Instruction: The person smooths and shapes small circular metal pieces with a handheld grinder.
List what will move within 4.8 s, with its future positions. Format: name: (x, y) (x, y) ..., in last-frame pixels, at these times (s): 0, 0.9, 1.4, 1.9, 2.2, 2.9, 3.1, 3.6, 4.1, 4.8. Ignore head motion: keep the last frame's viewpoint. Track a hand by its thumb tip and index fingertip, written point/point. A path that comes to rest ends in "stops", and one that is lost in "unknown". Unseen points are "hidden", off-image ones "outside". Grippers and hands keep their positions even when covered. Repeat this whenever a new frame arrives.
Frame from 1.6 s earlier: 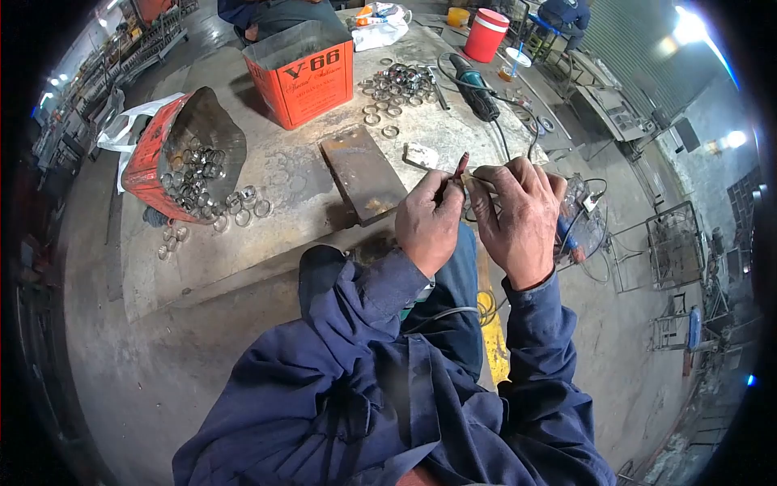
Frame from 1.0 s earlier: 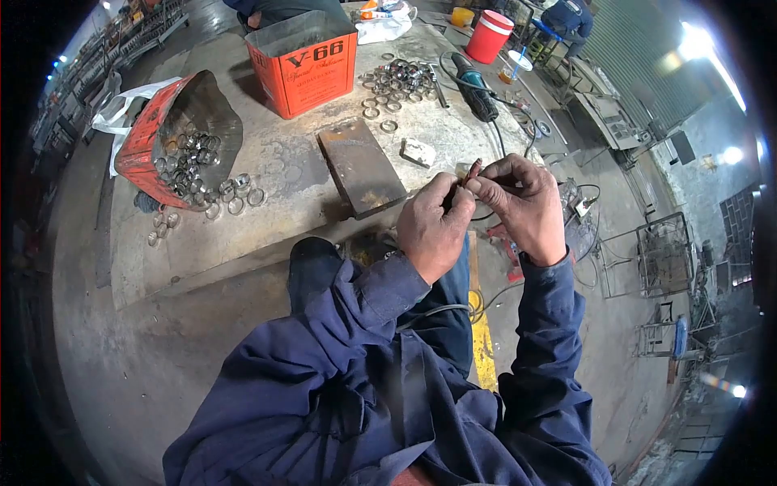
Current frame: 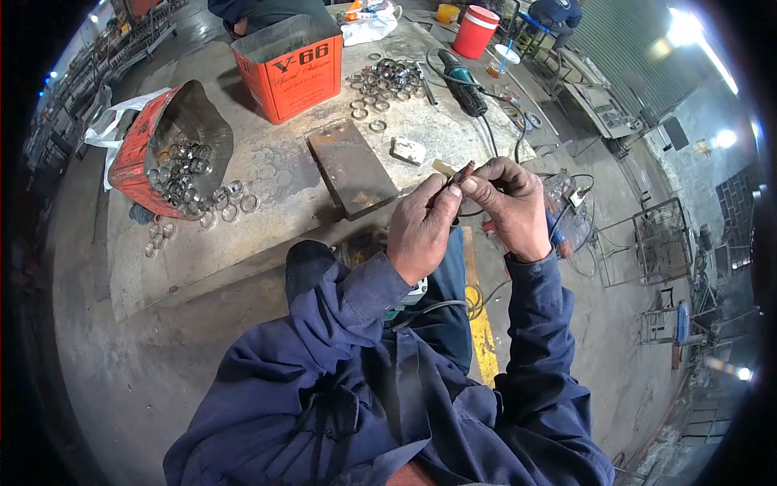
green and black die grinder: (413, 289) (420, 286) (415, 287) (411, 281) (404, 272) (402, 273) (400, 277) (392, 280) (387, 283) (391, 289)
left hand: (456, 189)/(447, 205) (470, 202)/(451, 189) (469, 202)/(456, 201) (462, 196)/(461, 199) (487, 180)/(429, 172) (453, 167)/(413, 162) (446, 174)/(404, 164) (425, 174)/(385, 155) (407, 171)/(369, 163) (405, 193)/(377, 171)
right hand: (469, 184)/(472, 185) (472, 187)/(471, 176) (470, 188)/(469, 177) (461, 189)/(463, 181) (446, 187)/(453, 172) (426, 184)/(425, 168) (425, 184)/(412, 172) (402, 190)/(392, 176) (391, 192)/(384, 182) (396, 205)/(378, 190)

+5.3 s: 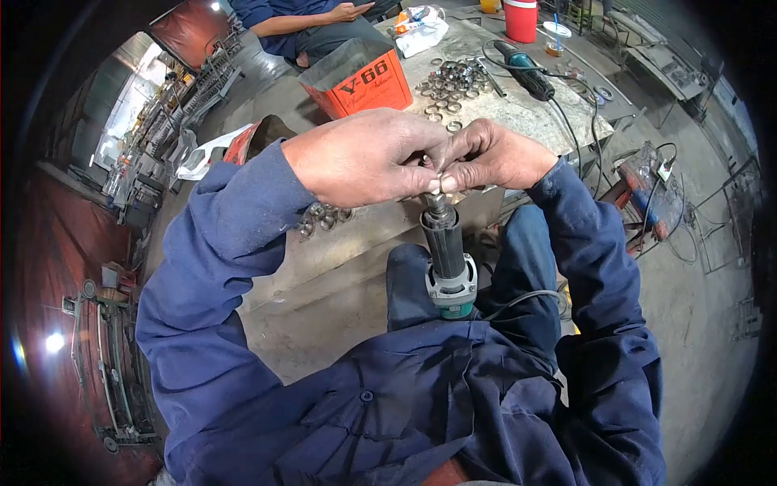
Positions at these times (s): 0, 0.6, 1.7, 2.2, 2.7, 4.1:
left hand: (440, 186)/(422, 170) (452, 179)/(409, 174) (442, 208)/(428, 181) (439, 191)/(411, 180) (431, 185)/(405, 176) (418, 192)/(388, 179)
right hand: (446, 194)/(431, 183) (440, 204)/(440, 193) (442, 203)/(433, 201) (436, 197)/(434, 199) (435, 195)/(434, 200) (430, 203)/(423, 198)

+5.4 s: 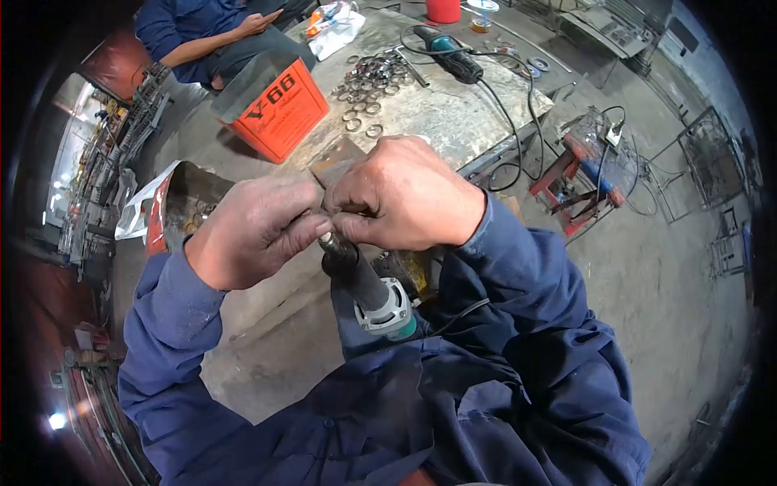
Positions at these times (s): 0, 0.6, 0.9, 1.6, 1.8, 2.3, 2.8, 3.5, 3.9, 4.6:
green and black die grinder: (375, 299) (389, 242) (376, 244) (399, 252) (409, 180) (523, 185) (531, 233) (529, 225) (504, 208) (497, 198)
white compound block: (408, 145) (408, 145) (408, 145) (408, 145) (408, 145) (408, 145) (408, 145) (415, 148) (458, 149) (409, 148)
left hand: (325, 224)/(297, 214) (359, 167)/(343, 169) (356, 155)/(345, 160) (421, 321)/(418, 287) (437, 288)/(434, 246) (525, 290)/(512, 247) (519, 323)/(513, 295) (409, 161)/(404, 135) (452, 166)/(440, 137) (395, 160)/(379, 164)
right hand: (347, 219)/(353, 206) (474, 128)/(469, 112) (367, 179)/(364, 162) (386, 144)/(370, 128) (421, 190)/(446, 115) (546, 209)/(550, 159) (519, 151)/(512, 146) (500, 200)/(505, 190) (488, 204)/(498, 195) (489, 210)/(488, 197)

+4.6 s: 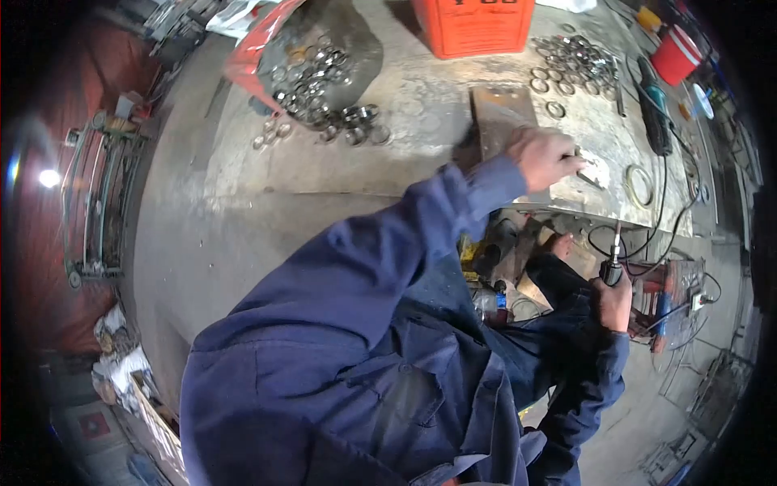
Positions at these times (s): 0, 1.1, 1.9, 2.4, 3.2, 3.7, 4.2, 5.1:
green and black die grinder: (611, 277) (570, 269) (553, 251) (544, 237) (537, 237) (538, 236) (536, 238) (542, 235)
left hand: (578, 169)/(559, 156) (533, 187)/(519, 196) (542, 187)/(527, 195) (535, 190)/(525, 198) (529, 192)/(521, 202) stops
right hand: (597, 280)/(605, 268) (556, 276)/(571, 264) (550, 265)/(558, 255) (535, 252)/(549, 240) (534, 253)/(546, 241) (537, 251)/(549, 244) (540, 251)/(545, 248) (540, 251)/(553, 243)

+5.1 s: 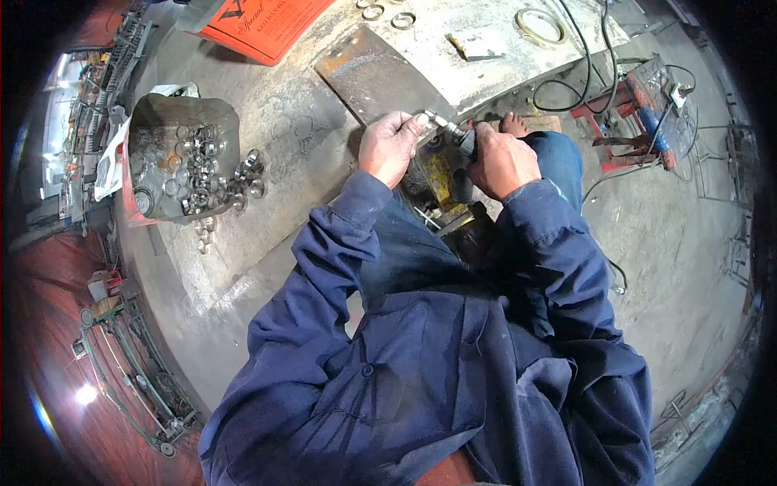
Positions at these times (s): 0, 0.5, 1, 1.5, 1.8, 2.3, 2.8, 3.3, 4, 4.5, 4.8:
green and black die grinder: (470, 145) (464, 153) (463, 154) (462, 154) (465, 150) (468, 145) (503, 155) (494, 153) (468, 146) stops
left hand: (424, 118)/(422, 135) (422, 121)/(420, 135) (421, 124)/(419, 136) (422, 126)/(418, 138) (421, 125)/(416, 136) (420, 124)/(417, 136) (427, 106)/(422, 114) (433, 100)/(424, 112) (430, 109)/(422, 127) (427, 114)/(420, 130) (422, 119)/(419, 137)
right hand: (479, 161)/(486, 144) (474, 171)/(479, 153) (474, 171)/(477, 152) (477, 165)/(480, 155) (479, 165)/(479, 147) (476, 163)/(479, 146) (506, 173)/(508, 153) (500, 170)/(504, 155) (474, 164)/(482, 146) stops

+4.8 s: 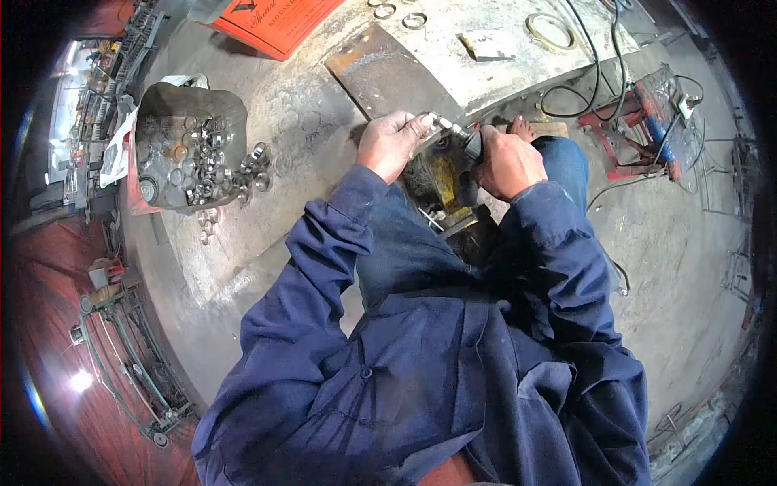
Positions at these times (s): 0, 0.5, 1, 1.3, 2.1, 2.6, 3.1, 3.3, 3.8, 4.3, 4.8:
green and black die grinder: (475, 145) (471, 148) (467, 155) (468, 154) (476, 162) (524, 158) (534, 155) (532, 154) (533, 150) (529, 147) (533, 156)
small steel ring: (432, 123) (430, 124) (427, 128) (427, 129) (424, 130) (431, 124) (308, 157) (251, 223) (234, 235) (234, 235) (282, 157)
small bunch of steel rings: (208, 222) (208, 222) (208, 222) (208, 222) (208, 222) (208, 222) (208, 222) (208, 222) (196, 231) (200, 252) (215, 243)
left hand: (430, 118)/(426, 136) (431, 114)/(419, 135) (427, 119)/(417, 142) (426, 120)/(420, 144) (420, 121)/(417, 140) (435, 117)/(420, 134) (309, 163)/(309, 164) (253, 222)/(251, 221) (209, 204)/(200, 206) (217, 228)/(205, 229) (292, 166)/(287, 160)
right hand: (484, 163)/(488, 147) (480, 167)/(483, 148) (478, 173)/(475, 149) (478, 171)/(477, 146) (489, 180)/(487, 161) (524, 177)/(528, 152) (529, 169)/(528, 139) (529, 169)/(529, 146) (526, 167)/(530, 145) (522, 165)/(525, 143) (523, 172)/(532, 145)

